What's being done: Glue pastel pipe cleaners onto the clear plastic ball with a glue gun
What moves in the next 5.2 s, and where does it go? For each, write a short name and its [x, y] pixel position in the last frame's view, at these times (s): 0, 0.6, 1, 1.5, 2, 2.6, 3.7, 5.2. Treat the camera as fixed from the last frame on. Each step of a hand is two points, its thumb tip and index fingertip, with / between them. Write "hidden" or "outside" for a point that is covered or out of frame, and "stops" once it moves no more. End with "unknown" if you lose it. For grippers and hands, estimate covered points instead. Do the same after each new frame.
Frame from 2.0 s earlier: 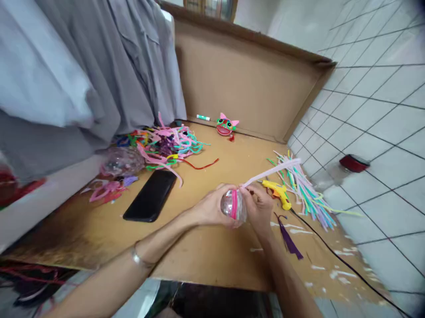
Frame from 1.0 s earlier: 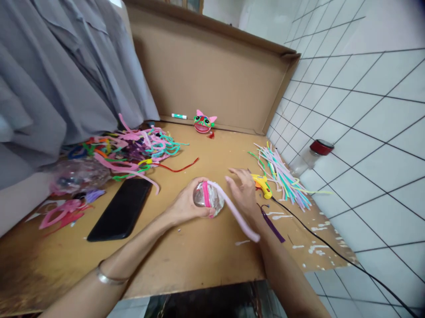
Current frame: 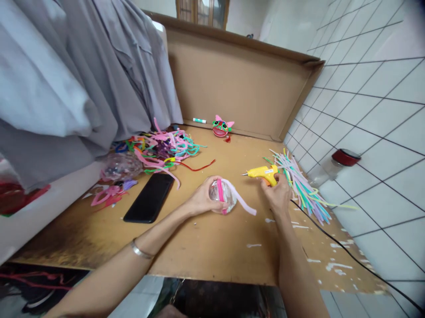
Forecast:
pale pink pipe cleaner: [239, 198] [239, 193] [236, 197] [227, 193] [236, 198] [237, 196] [236, 202] [233, 206]
yellow glue gun: [265, 173] [251, 174] stops
right hand: [263, 179]/[271, 177] [250, 182]/[259, 178] [251, 182]/[258, 179] [251, 183]/[256, 179] [251, 183]/[257, 179] [250, 183]/[257, 179] [251, 183]/[257, 179] [254, 183]/[259, 179]

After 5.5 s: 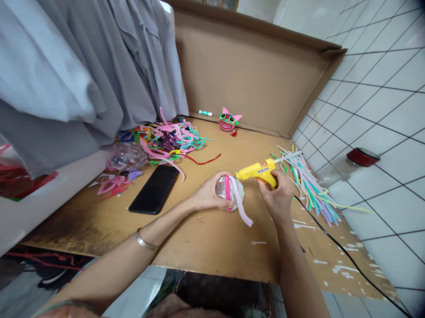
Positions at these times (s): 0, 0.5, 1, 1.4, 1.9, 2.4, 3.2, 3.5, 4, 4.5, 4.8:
pale pink pipe cleaner: [239, 203] [240, 201] [237, 203] [240, 201] [259, 205] [274, 220] [279, 190] [276, 192] [277, 192] [275, 195] [275, 195]
yellow glue gun: [259, 170] [262, 170] [280, 166] [277, 177] [269, 179] [273, 181] stops
right hand: [261, 180]/[266, 175] [262, 179]/[269, 175] [274, 172]/[280, 172] [275, 182]/[285, 182] [267, 177]/[268, 173] [245, 190]/[236, 188] [246, 185]/[239, 185] [243, 187]/[238, 187] [241, 188]/[236, 189] stops

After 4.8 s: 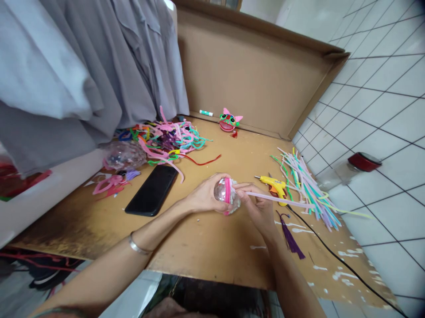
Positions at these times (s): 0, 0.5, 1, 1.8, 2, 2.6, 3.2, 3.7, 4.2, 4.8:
pale pink pipe cleaner: [276, 200] [277, 200] [276, 201] [275, 203] [275, 202] [275, 205] [275, 204] [257, 225] [265, 215] [270, 195]
left hand: [228, 208]/[230, 180] [229, 207]/[231, 178] [229, 206]/[231, 180] [229, 206]/[233, 182] [229, 205]/[233, 183] [230, 206]/[233, 184] [232, 218]/[235, 183] [231, 213]/[233, 184] stops

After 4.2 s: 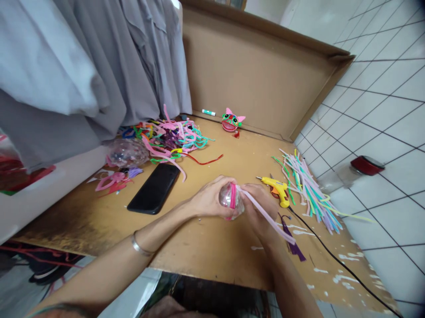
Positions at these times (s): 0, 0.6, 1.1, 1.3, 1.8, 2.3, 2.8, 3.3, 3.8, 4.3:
pale pink pipe cleaner: [267, 216] [273, 197] [266, 215] [254, 207] [244, 245] [255, 233] [257, 212] [266, 208] [271, 206] [257, 213]
right hand: [245, 196]/[238, 191] [246, 197]/[240, 201] [243, 193]/[241, 188] [246, 192]/[241, 185] [249, 187]/[242, 182] [244, 188]/[236, 185] [245, 190]/[243, 183] [241, 191]/[237, 189] stops

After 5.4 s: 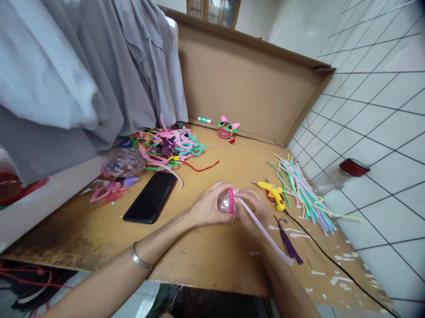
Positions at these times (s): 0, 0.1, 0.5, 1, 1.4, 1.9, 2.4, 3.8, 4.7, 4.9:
pale pink pipe cleaner: [262, 229] [263, 228] [264, 233] [251, 224] [244, 193] [242, 191] [245, 196] [246, 193] [246, 195] [247, 197]
yellow glue gun: [274, 192] [274, 192] [274, 192] [274, 192] [274, 192] [271, 187] [274, 187] [261, 185] stops
left hand: [232, 218]/[234, 191] [232, 218]/[234, 191] [233, 218]/[233, 187] [232, 215]/[232, 191] [232, 209]/[229, 189] stops
right hand: [237, 199]/[234, 199] [237, 199]/[234, 199] [238, 200]/[234, 199] [238, 199]/[234, 196] [253, 189]/[250, 187] [269, 191]/[278, 196] [271, 191]/[280, 192] [260, 193]/[267, 191] stops

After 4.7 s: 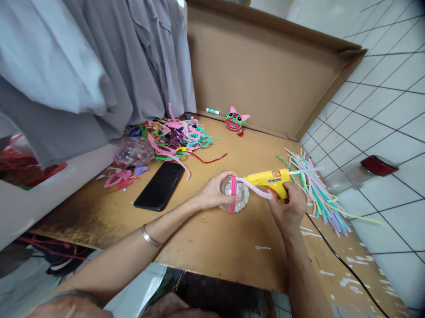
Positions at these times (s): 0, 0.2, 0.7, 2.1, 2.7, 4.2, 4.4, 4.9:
pale pink pipe cleaner: [254, 189] [255, 191] [254, 191] [251, 193] [255, 185] [269, 215] [270, 214] [270, 211]
yellow glue gun: [270, 179] [270, 180] [270, 180] hidden [294, 192] stops

